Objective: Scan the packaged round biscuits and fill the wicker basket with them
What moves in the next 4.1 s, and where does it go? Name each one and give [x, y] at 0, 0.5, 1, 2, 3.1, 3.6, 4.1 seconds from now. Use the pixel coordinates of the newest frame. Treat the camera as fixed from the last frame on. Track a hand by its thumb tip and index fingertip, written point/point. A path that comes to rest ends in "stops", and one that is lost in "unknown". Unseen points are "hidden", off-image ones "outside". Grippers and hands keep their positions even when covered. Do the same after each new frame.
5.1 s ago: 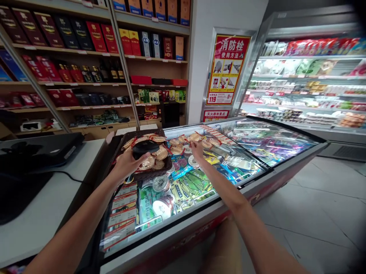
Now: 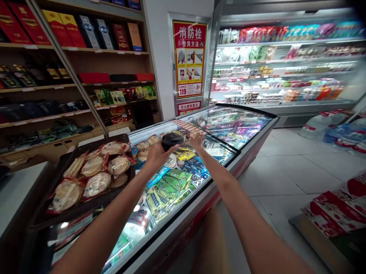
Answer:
black handheld barcode scanner: [171, 141] [173, 141] [154, 147] [63, 187] [96, 171] [76, 155] [42, 163]
wrapped round biscuit pack: hidden [187, 136] [173, 144] [119, 164] hidden hidden hidden
wrapped round biscuit pack: hidden hidden hidden hidden [143, 157] [133, 145] [109, 142]
left hand: [178, 145]/[171, 149] [180, 144]/[173, 151] [161, 151]/[153, 156] [76, 190]/[66, 208] [105, 175]/[101, 184] [86, 159]/[80, 171] [57, 163]/[51, 178]
right hand: [191, 137]/[196, 133] [188, 140]/[192, 136] [173, 146]/[178, 140] [120, 165]/[127, 155] [139, 159]/[144, 153] [131, 136]/[137, 131] [114, 138]/[119, 132]

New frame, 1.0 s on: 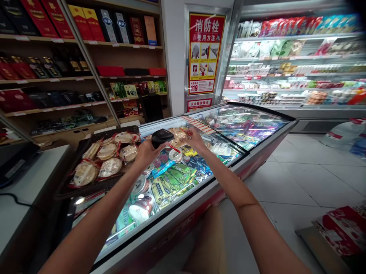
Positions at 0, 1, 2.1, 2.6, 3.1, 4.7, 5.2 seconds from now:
black handheld barcode scanner: [162, 138] [82, 163] [109, 155] [94, 138] [66, 142] [112, 149] [71, 165]
wrapped round biscuit pack: [180, 137] [129, 151] hidden hidden hidden hidden hidden
wrapped round biscuit pack: hidden hidden [151, 148] [142, 136] [121, 131] hidden hidden
wrapped round biscuit pack: hidden hidden hidden hidden hidden [136, 143] [105, 151]
left hand: [168, 143]/[160, 147] [92, 168]/[84, 182] [117, 158]/[112, 167] [102, 142]/[96, 152] [78, 143]/[73, 156] [119, 157]/[115, 157] [80, 176]/[67, 180]
right hand: [180, 139]/[185, 134] [130, 151]/[136, 143] [147, 149]/[152, 144] [141, 126]/[147, 123] [126, 127]/[130, 122] [142, 143]/[142, 137] [100, 146]/[106, 148]

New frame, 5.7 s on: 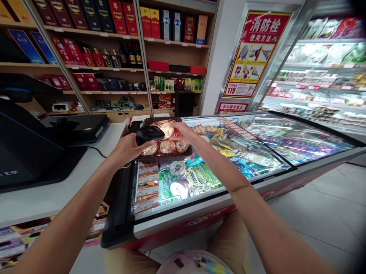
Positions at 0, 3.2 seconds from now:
black handheld barcode scanner: [149, 135] [167, 127]
left hand: [156, 142]/[142, 147] [174, 132]/[165, 138]

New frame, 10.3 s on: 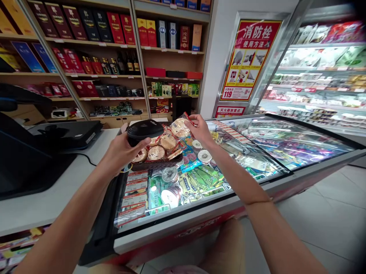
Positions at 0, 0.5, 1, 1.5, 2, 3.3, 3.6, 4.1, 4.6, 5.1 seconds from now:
black handheld barcode scanner: hidden hidden [150, 171] [157, 187] [157, 185] [159, 189] [159, 189] [159, 189] [159, 189] [57, 169]
wrapped round biscuit pack: [180, 127] [175, 130] [165, 123] [149, 133] [151, 133] hidden hidden hidden hidden hidden
right hand: [184, 121]/[189, 120] [179, 123]/[184, 121] [168, 122]/[174, 118] [146, 136]/[148, 124] [148, 135]/[154, 126] [177, 149]/[180, 149] [166, 161]/[168, 134] [165, 163]/[168, 135] [176, 173]/[183, 157] [180, 187]/[187, 176]

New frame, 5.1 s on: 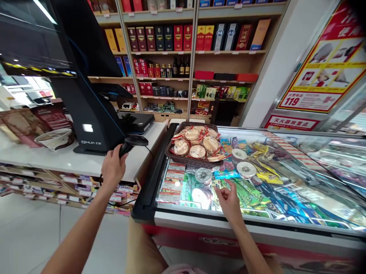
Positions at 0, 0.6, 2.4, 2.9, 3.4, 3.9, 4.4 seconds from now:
black smartphone: hidden hidden hidden [112, 200] [150, 197] [202, 194] [217, 186]
left hand: [128, 155]/[123, 147] [128, 152]/[124, 145] [135, 184]/[124, 180] [114, 211]/[99, 209] unknown
right hand: [217, 188]/[224, 180] [218, 187]/[225, 181] [219, 190]/[228, 185] [219, 190]/[227, 184] [200, 194]/[204, 186] [221, 201]/[214, 193] [234, 190]/[228, 190]

